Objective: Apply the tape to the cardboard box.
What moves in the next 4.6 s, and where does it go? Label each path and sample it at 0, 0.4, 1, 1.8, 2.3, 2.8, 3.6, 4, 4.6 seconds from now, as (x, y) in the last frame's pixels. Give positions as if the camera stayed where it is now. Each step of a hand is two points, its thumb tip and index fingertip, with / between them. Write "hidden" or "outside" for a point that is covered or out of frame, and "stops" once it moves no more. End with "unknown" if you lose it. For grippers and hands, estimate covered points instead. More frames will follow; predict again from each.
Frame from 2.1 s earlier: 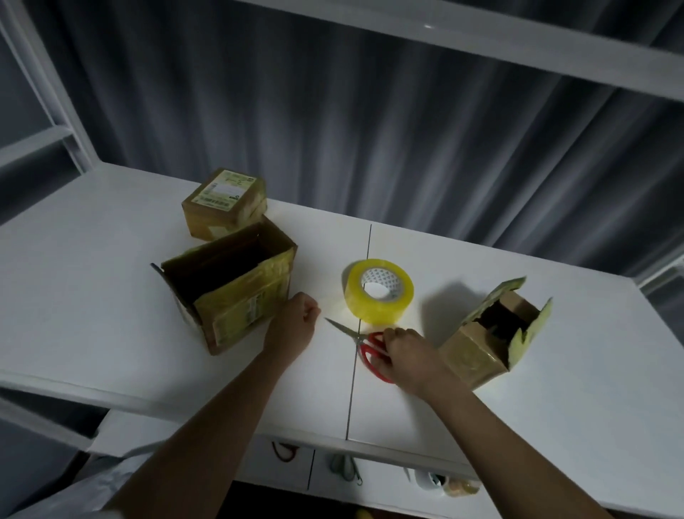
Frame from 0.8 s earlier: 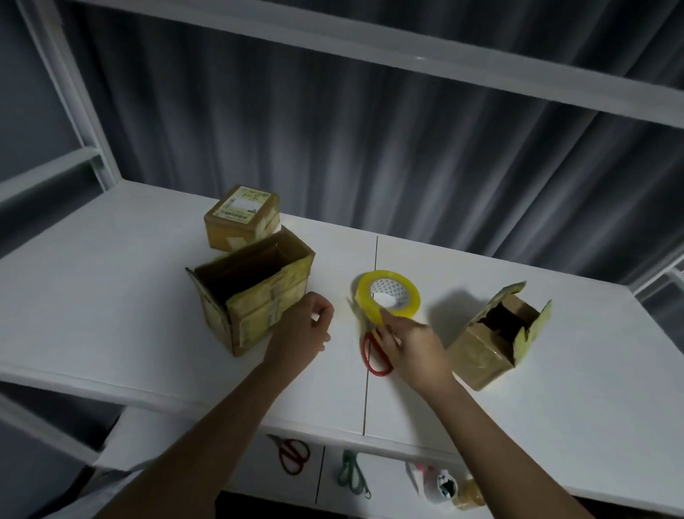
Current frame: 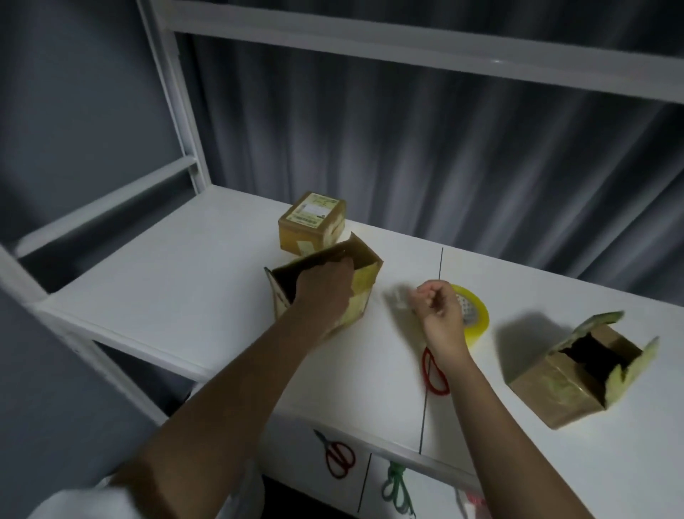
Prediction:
large open cardboard box: (325, 285) (325, 298) (310, 304) (313, 302) (312, 301) (314, 302) (310, 302) (311, 306) (328, 298)
clear tape strip: (404, 295) (374, 314) (364, 293) (371, 283) (350, 292) (349, 297) (345, 297) (347, 301) hidden
left hand: (352, 279)/(343, 266) (325, 272)/(326, 240) (331, 304)/(325, 277) (330, 308)/(336, 304) (331, 304)/(329, 292) (326, 317)/(345, 305) (327, 305)/(323, 306) (328, 309)/(322, 312) (329, 274)/(315, 251)
right hand: (411, 296)/(419, 293) (375, 314)/(383, 311) (352, 301)/(377, 284) (381, 281)/(383, 277) (355, 291)/(363, 297) (393, 277)/(407, 260) (357, 305)/(349, 283) (350, 284)/(341, 300) (367, 307)/(383, 281)

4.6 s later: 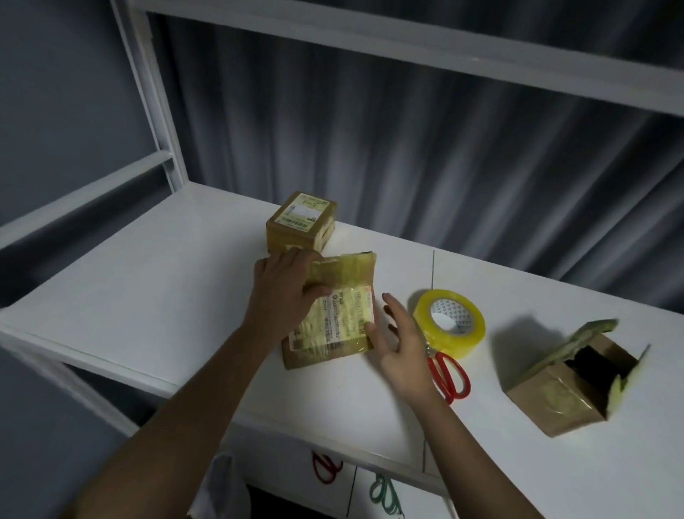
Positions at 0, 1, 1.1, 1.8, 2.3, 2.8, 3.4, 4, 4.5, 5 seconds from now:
large open cardboard box: (326, 310) (333, 312) (331, 313) (318, 300) stops
red-handled scissors: (441, 366) (441, 366) (441, 366) (441, 366) (436, 367) (446, 396) (453, 392) (453, 392) (446, 379) (459, 322)
left hand: (329, 286)/(314, 262) (314, 300)/(314, 297) (341, 314)/(345, 296) (344, 291)/(340, 292) (428, 331)/(442, 306) (412, 331)/(440, 318) (422, 333)/(418, 331) (389, 341)/(382, 341) (373, 345)/(377, 341) (375, 347)/(379, 341)
right hand: (369, 321)/(384, 292) (372, 305)/(366, 301) (365, 307)/(358, 302) (388, 298)/(394, 274) (437, 393)/(446, 377) (468, 444)/(462, 407) (456, 348)/(442, 317) (447, 334)/(441, 307) (449, 396)/(468, 390) (464, 343)/(440, 285)

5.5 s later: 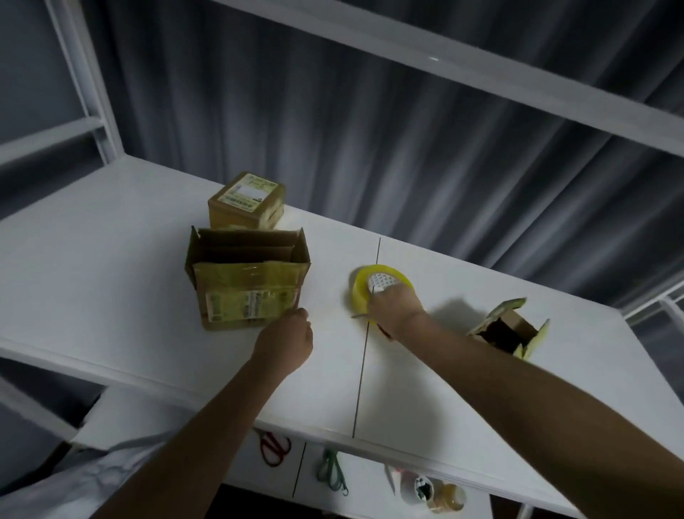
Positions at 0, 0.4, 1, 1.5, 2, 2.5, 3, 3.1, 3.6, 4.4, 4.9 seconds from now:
red-handled scissors: (376, 320) (390, 327) stops
clear tape strip: (325, 314) (341, 323) (340, 215) (290, 242) (278, 247) (288, 250) (291, 254) (289, 256) hidden hidden hidden
left hand: (305, 316)/(306, 313) (318, 318)/(328, 321) (242, 273)/(246, 250) (257, 261)/(281, 247) (276, 278)/(268, 240) (283, 264)/(266, 234) (297, 271)/(269, 218) (298, 273)/(270, 221) (288, 304)/(284, 274) (288, 264)/(280, 263) (284, 275)/(273, 264)
right hand: (389, 307)/(383, 301) (350, 324)/(355, 313) (349, 212)/(388, 190) (302, 242)/(330, 179) (292, 260)/(307, 208) (305, 249)/(332, 175) (295, 273)/(310, 221) (288, 278)/(308, 220) (287, 278)/(323, 214) (290, 274)/(283, 265) (293, 264)/(281, 273)

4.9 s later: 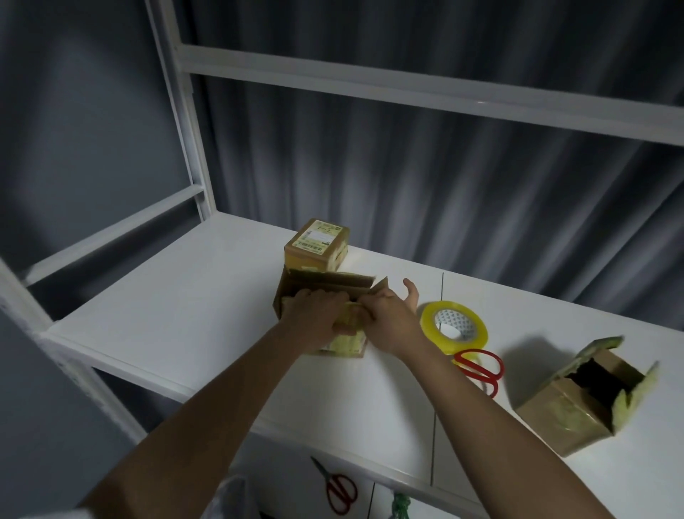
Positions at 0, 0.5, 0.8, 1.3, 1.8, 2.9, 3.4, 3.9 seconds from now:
large open cardboard box: (329, 311) (324, 327) (312, 312) (313, 311) (312, 306) (325, 313) stops
red-handled scissors: (469, 367) (469, 367) (469, 367) (469, 367) (469, 367) (480, 386) (494, 397) (504, 417)
yellow tape roll: (453, 329) (453, 329) (453, 329) (453, 329) (453, 329) (462, 341) (475, 347) (474, 342)
left hand: (355, 313)/(345, 303) (281, 317)/(300, 311) (314, 289)/(314, 277) (351, 308)/(342, 300) (341, 298)/(336, 301) (426, 343)/(428, 325) (460, 343)/(439, 341) (447, 328)/(434, 344)
right hand: (364, 303)/(353, 311) (375, 301)/(341, 286) (321, 310)/(325, 298) (354, 310)/(346, 303) (424, 340)/(424, 322) (492, 443)/(470, 398) (465, 400)/(482, 388) (488, 438)/(496, 418)

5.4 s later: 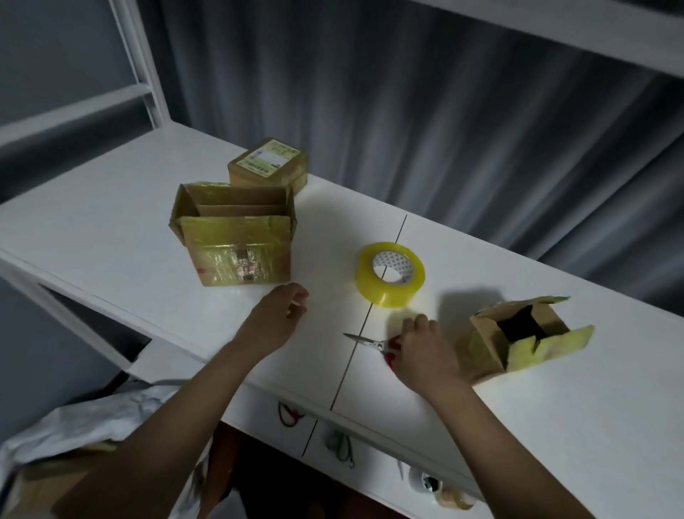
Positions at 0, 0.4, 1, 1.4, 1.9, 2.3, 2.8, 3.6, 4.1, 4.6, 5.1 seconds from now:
red-handled scissors: (386, 347) (377, 318) (359, 281) (365, 308) (378, 315) stops
clear tape strip: (331, 287) (332, 295) (326, 289) (304, 285) (295, 273) (272, 226) (295, 166) (268, 208) (272, 210) (272, 210) (272, 219)
left hand: (302, 305)/(306, 295) (306, 310)/(309, 290) (305, 305)/(305, 288) (287, 297)/(283, 284) (281, 276)/(285, 266) (236, 237)/(248, 221) (209, 200)/(231, 186) (267, 237)/(265, 210) (277, 223)/(251, 178) (277, 223)/(247, 171) (266, 223)/(258, 184)
right hand: (389, 346)/(403, 325) (376, 325)/(386, 309) (350, 268)/(347, 253) (376, 348)/(375, 328) (316, 334)/(341, 254) (303, 229)/(299, 223) (308, 170)/(301, 169) (281, 208)/(274, 210) (281, 201)/(277, 206) (315, 165)/(318, 160) (282, 244)/(264, 239)

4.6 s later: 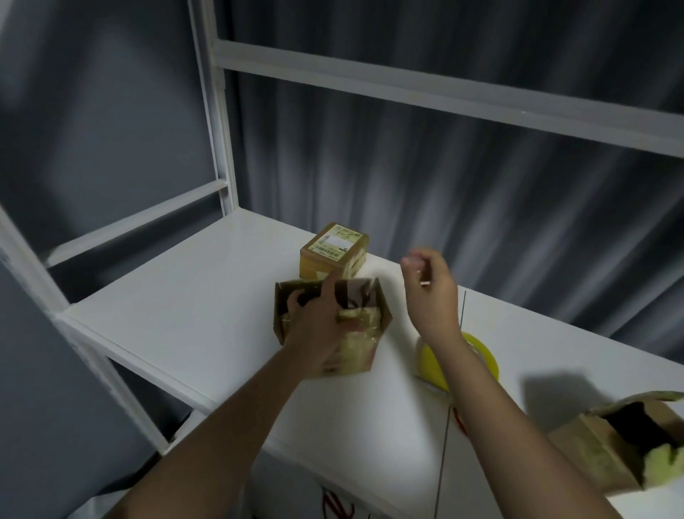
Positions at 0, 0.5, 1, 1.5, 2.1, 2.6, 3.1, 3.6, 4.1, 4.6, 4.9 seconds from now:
large open cardboard box: (333, 324) (337, 329) (335, 330) (333, 328) (330, 323) (328, 319) (332, 320) (336, 318) (333, 309) stops
left hand: (367, 313)/(337, 263) (356, 313)/(346, 275) (347, 324)/(337, 271) (341, 324)/(338, 269) (354, 347)/(351, 307) (369, 324)/(357, 320) (363, 313)/(358, 303) (337, 317)/(321, 290) (314, 315)/(306, 289) (312, 328)/(303, 325) (315, 314)/(302, 312)
right hand: (407, 260)/(407, 255) (371, 333)/(357, 330) (364, 353)/(352, 349) (379, 346)/(371, 341) (374, 325)/(374, 321) (377, 331)/(368, 324) (381, 317)/(367, 320) (366, 317)/(364, 320) (356, 334)/(357, 318) (357, 253)/(378, 260) (357, 322)/(356, 309)

